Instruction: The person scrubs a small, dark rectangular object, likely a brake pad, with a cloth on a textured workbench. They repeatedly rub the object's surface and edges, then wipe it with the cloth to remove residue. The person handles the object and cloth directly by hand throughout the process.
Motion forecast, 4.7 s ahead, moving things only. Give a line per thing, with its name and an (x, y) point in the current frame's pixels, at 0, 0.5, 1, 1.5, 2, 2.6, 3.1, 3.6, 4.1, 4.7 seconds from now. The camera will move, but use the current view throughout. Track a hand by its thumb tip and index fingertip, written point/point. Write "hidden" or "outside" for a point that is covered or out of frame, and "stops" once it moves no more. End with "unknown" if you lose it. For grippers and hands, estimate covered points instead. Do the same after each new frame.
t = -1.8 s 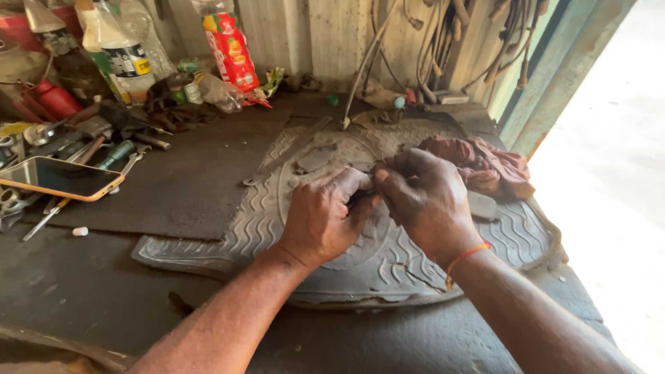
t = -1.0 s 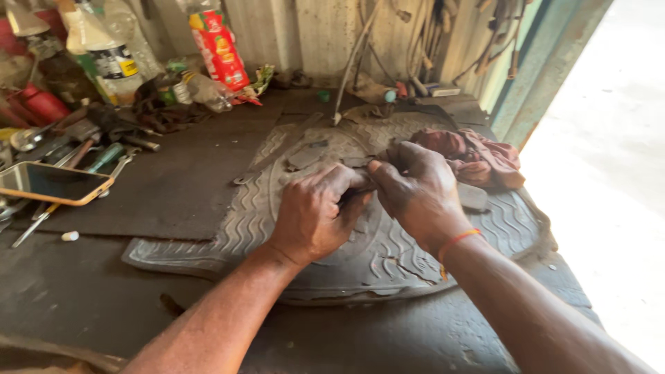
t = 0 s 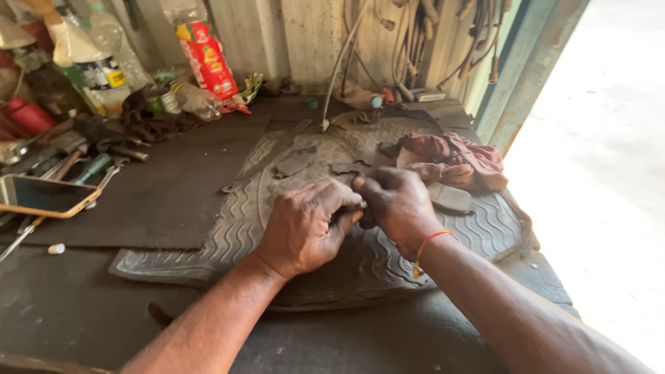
dark brake pad with metal clip: (348, 211) (322, 200) (318, 206) (302, 200) (303, 207) (315, 216) (316, 218) (314, 217) (316, 220) (306, 217)
folded reddish-brown sandpaper: (367, 213) (362, 198) (331, 190) hidden hidden hidden hidden hidden hidden hidden
left hand: (358, 213)/(354, 203) (320, 175)/(330, 175) (321, 172)/(329, 175) (287, 163)/(301, 165) (281, 149)/(308, 175) (313, 162)/(329, 189) (312, 167)/(332, 181) (310, 164)/(319, 185) (311, 167)/(334, 184) (308, 165)/(330, 183)
right hand: (357, 177)/(358, 192) (356, 173)/(351, 173) (333, 193)/(334, 182) (355, 193)/(356, 185) (342, 200)/(340, 191) (326, 191)/(327, 182) (321, 200)/(322, 189) (315, 227)/(314, 218) (322, 211)/(319, 205) (316, 215)/(305, 212)

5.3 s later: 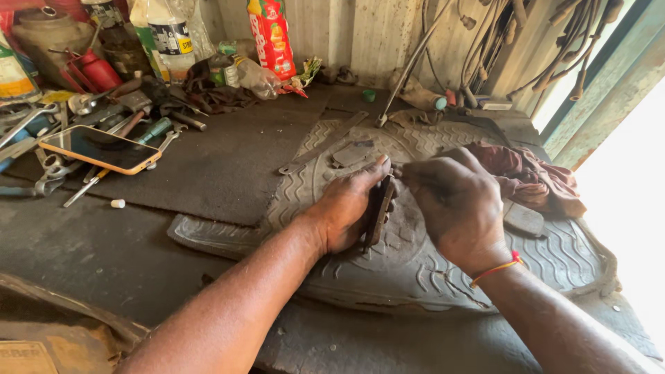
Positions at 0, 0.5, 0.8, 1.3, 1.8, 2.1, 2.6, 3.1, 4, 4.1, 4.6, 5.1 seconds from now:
dark brake pad with metal clip: (379, 210) (371, 215) (374, 212) (378, 193) (374, 207) (379, 195) (363, 200) (376, 196) (379, 202) (371, 196) (369, 197) (367, 200)
left hand: (384, 158)/(393, 190) (377, 158)/(391, 180) (381, 157)/(390, 188) (375, 154)/(392, 183) (381, 165)/(399, 183) (382, 160)/(390, 186) (367, 150)/(370, 163) (368, 174)/(370, 171) (385, 227)/(385, 147) (386, 226)/(379, 147) (376, 218)/(375, 148) (380, 224)/(378, 154)
right hand: (418, 184)/(409, 171) (399, 219)/(373, 204) (402, 223)/(372, 213) (400, 237)/(369, 221) (400, 228)/(368, 208) (395, 238)/(360, 220) (431, 195)/(418, 182) (432, 191)/(426, 178) (407, 209)/(397, 192) (391, 223)/(381, 192) (370, 239)/(373, 194) (367, 240)/(371, 200)

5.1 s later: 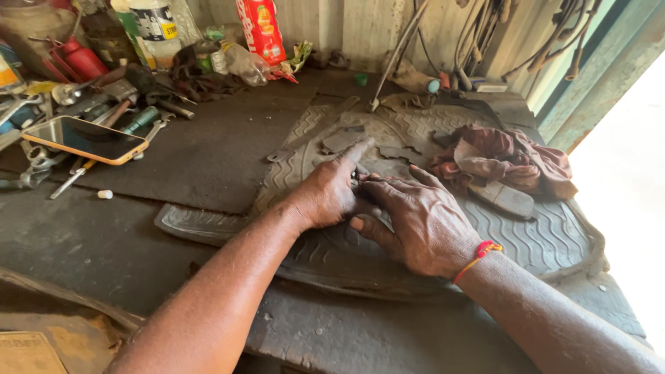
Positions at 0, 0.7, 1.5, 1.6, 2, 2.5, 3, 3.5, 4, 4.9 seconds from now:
dark brake pad with metal clip: (359, 185) (360, 183) (357, 181) (365, 187) (361, 185) (358, 186) (355, 184) (358, 184) (356, 184) (373, 190)
left hand: (371, 208)/(369, 138) (371, 215)/(371, 139) (377, 211)/(372, 135) (369, 213)/(366, 143) (373, 207)/(367, 135) (372, 213)/(367, 134) (366, 215)/(368, 134) (371, 211)/(364, 134) (370, 214)/(364, 132) (373, 214)/(377, 170)
right hand: (356, 223)/(360, 183) (351, 229)/(357, 185) (352, 239)/(361, 181) (358, 248)/(367, 184) (362, 246)/(374, 188) (350, 237)/(357, 179) (352, 244)/(353, 185) (351, 234)/(358, 178) (352, 237)/(356, 182) (408, 206)/(397, 196)

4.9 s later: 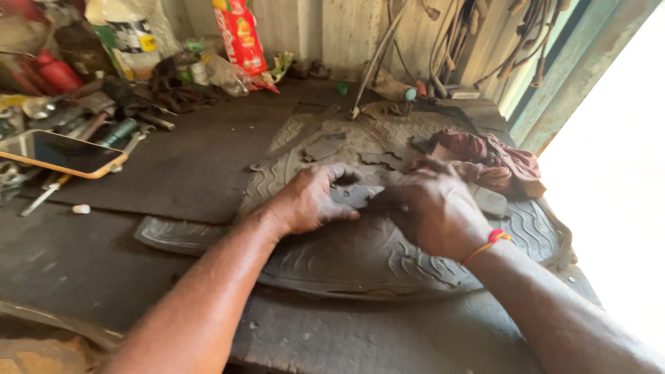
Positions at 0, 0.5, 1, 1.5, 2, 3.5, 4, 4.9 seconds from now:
dark brake pad with metal clip: (355, 195) (362, 198) (351, 196) (346, 197) (274, 109) hidden hidden hidden
dark grey brake pad: (323, 148) (323, 148) (323, 148) (323, 148) (323, 148) (340, 163) (355, 237) (342, 223)
left hand: (356, 218)/(359, 176) (358, 220)/(358, 178) (359, 218)/(357, 185) (352, 218)/(355, 187) (291, 117)/(270, 99) (335, 177)/(319, 137) (334, 247)/(317, 195) (325, 140)/(322, 138)
right hand: (389, 209)/(378, 200) (441, 169)/(442, 158) (390, 207)/(375, 200) (381, 216)/(368, 211) (443, 165)/(436, 152) (428, 173)/(424, 165) (478, 132)/(476, 129) (475, 133)/(476, 125)

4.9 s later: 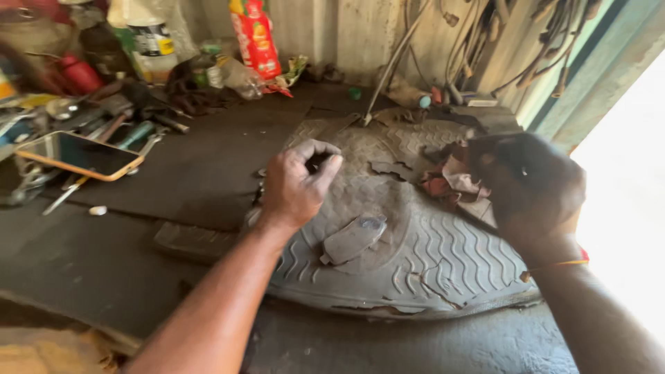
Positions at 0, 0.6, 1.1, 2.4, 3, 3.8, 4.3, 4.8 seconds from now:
reddish cloth rag: (459, 177) (459, 177) (489, 164) (499, 213) (457, 214) (440, 220) (451, 212) (464, 199)
left hand: (338, 158)/(335, 155) (324, 155)/(320, 154) (356, 267)/(350, 215) (343, 261)/(337, 226) (336, 257)/(334, 223) (337, 253)/(332, 221) (336, 247)/(331, 217) (336, 247)/(330, 221)
right hand: (490, 155)/(492, 147) (445, 252)/(439, 232) (553, 145)/(557, 146) (422, 181)/(427, 171) (367, 250)/(346, 234) (352, 283)/(348, 225) (352, 276)/(358, 207) (383, 230)/(378, 197)

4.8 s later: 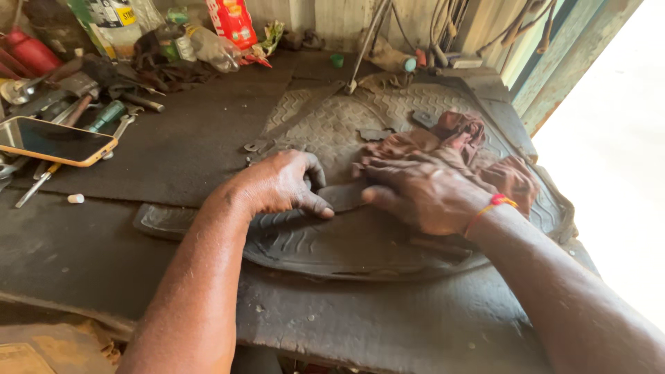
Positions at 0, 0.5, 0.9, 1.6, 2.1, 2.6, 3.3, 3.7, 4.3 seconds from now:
reddish cloth rag: (457, 158) (466, 162) (473, 131) (501, 120) (512, 56) (297, 34) (191, 136) (183, 134) (190, 129)
brake pad with pale worn face: (424, 119) (424, 119) (424, 119) (424, 119) (424, 119) (424, 119) (424, 119) (411, 128) (375, 174)
left hand: (324, 217)/(316, 191) (345, 155)/(327, 146) (442, 131)/(466, 106) (574, 182)/(553, 89) (561, 66)/(477, 24) outside (210, 120)/(187, 125) (208, 120)/(189, 127) (215, 119)/(194, 124)
right hand: (372, 196)/(365, 162) (461, 117)/(473, 111) (480, 123)/(486, 116) (564, 86)/(532, 77) (590, 77)/(503, 42) (440, 125)/(401, 96) (444, 126)/(456, 121) (436, 144)/(447, 135) (413, 165)/(396, 159)

